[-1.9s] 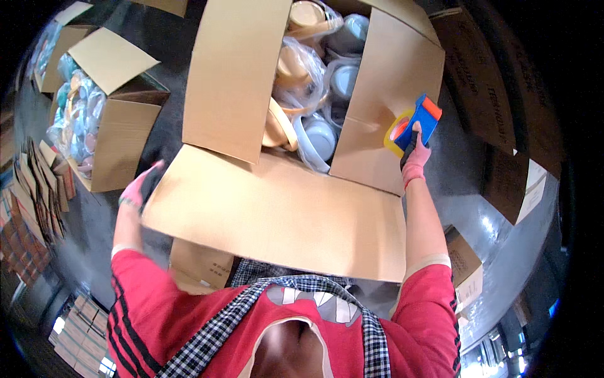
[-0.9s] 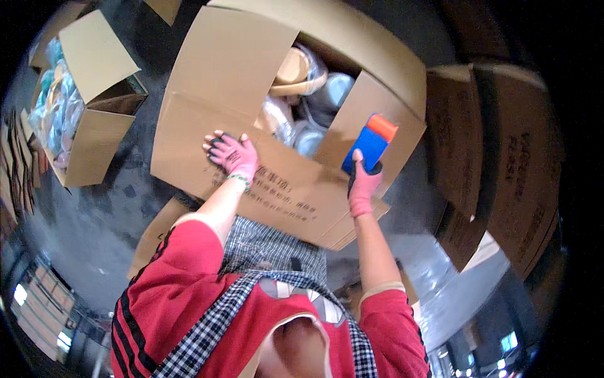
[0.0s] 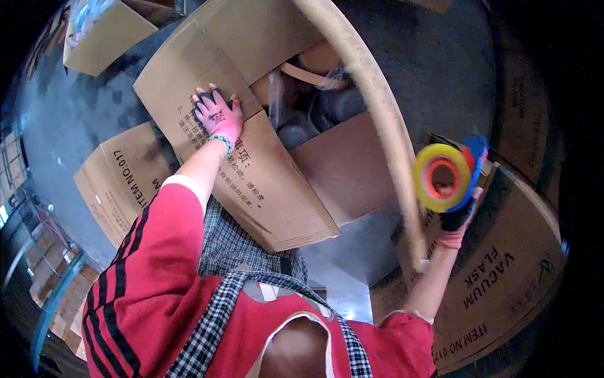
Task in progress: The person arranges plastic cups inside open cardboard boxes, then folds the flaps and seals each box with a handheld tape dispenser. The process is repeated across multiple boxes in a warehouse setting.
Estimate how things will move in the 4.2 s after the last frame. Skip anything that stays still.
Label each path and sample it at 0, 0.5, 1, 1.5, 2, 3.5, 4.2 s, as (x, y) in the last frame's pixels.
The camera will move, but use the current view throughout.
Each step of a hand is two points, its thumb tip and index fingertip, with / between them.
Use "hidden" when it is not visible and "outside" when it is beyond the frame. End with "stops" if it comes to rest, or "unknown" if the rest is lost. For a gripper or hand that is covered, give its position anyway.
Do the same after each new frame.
blue and orange tape dispenser: (453, 176) (336, 115) (343, 123) (345, 120) (351, 123) (312, 152) (296, 169)
cardboard box with printed flaps: (278, 123) (265, 119) (259, 120) (243, 144) (246, 140) (273, 119) (257, 109)
left hand: (234, 97)/(209, 85) (248, 114)/(220, 93) (280, 159)/(272, 120) (194, 184)/(184, 183) (250, 172)/(244, 160) (256, 136)/(245, 102) (280, 143)/(288, 140)
right hand: (466, 182)/(453, 162) (332, 125)/(337, 129) (342, 125)/(342, 130) (341, 123)/(343, 126) (344, 125)/(348, 128) (307, 162)/(318, 166) (291, 186)/(313, 173)

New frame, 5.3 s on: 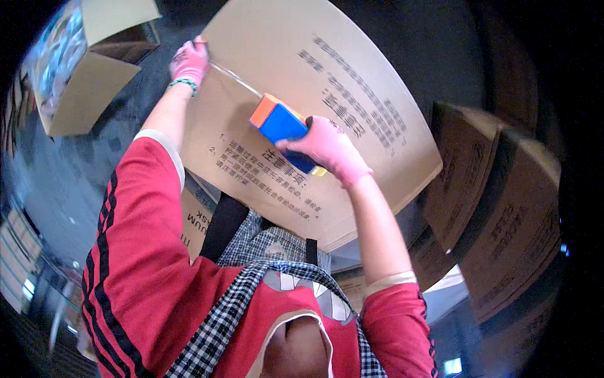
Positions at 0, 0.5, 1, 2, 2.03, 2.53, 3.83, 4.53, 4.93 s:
blue and orange tape dispenser: (285, 130) (386, 222) (392, 233) (349, 269) (346, 268) hidden (74, 80) (78, 202) (72, 205)
cardboard box with printed flaps: (302, 123) (311, 139) (301, 132) (279, 121) (287, 123) (169, 87) stops
pink plastic flask with handle: hidden hidden hidden hidden hidden (48, 109) (48, 109) (48, 109) (62, 100)
left hand: (197, 38)/(190, 48) (325, 160)/(317, 132) (348, 172)/(337, 150) (334, 184)/(332, 158) (329, 180)/(328, 152) (146, 270)/(148, 271) (54, 207)/(62, 209) (30, 153)/(33, 153) (51, 115)/(55, 111)
right hand: (288, 148)/(309, 140) (387, 236)/(397, 220) (391, 243)/(398, 227) (334, 280)/(342, 276) (331, 280)/(340, 276) (302, 242)/(321, 227) (66, 89)/(82, 76) (73, 207)/(81, 213) (66, 208)/(74, 210)

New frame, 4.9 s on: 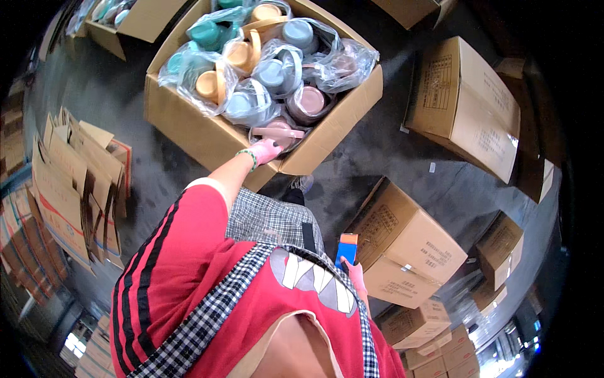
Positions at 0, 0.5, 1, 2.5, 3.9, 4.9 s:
blue and orange tape dispenser: (346, 252) (315, 240) hidden (328, 103) (343, 53) hidden
cardboard box with printed flaps: (262, 87) (262, 87) (270, 87) (230, 65) (248, 59) (270, 59)
pink plastic flask with handle: (278, 135) (279, 142) (269, 146) hidden hidden hidden
left hand: (282, 148)/(274, 148) (291, 112)/(284, 119) (328, 74)/(335, 61) (150, 84)/(150, 76) (248, 84)/(225, 65) (256, 83)/(224, 74)
right hand: (342, 258)/(344, 259) (316, 235)/(314, 239) (303, 192)/(298, 190) (331, 99)/(335, 106) (343, 48)/(344, 56) (412, 50)/(401, 48)

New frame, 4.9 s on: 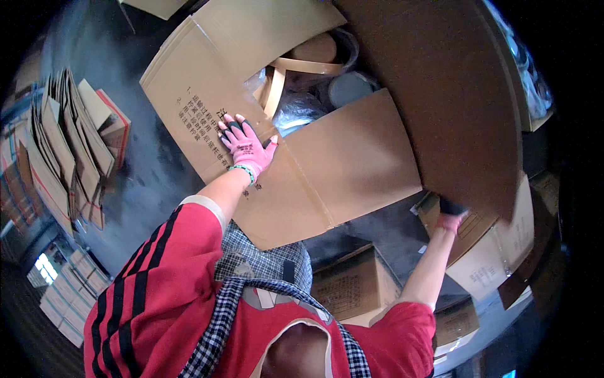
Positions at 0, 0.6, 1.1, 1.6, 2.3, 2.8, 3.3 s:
blue and orange tape dispenser: hidden (332, 120) (289, 144) (290, 144) (245, 87) (234, 73) (340, 260)
cardboard box with printed flaps: (302, 118) (266, 104) (260, 97) (252, 86) (268, 86) (271, 89) (282, 119)
left hand: (273, 139)/(236, 116) (279, 140)/(248, 118) (280, 94)/(284, 64) (267, 110)/(274, 119) (228, 21)/(229, 31) (225, 5)/(218, 16) (262, 84)/(255, 57)
right hand: (474, 181)/(464, 166) (319, 127)/(335, 129) (279, 162)/(303, 151) (282, 162)/(306, 156) (235, 96)/(267, 97) (222, 78)/(249, 92) (332, 273)/(353, 268)

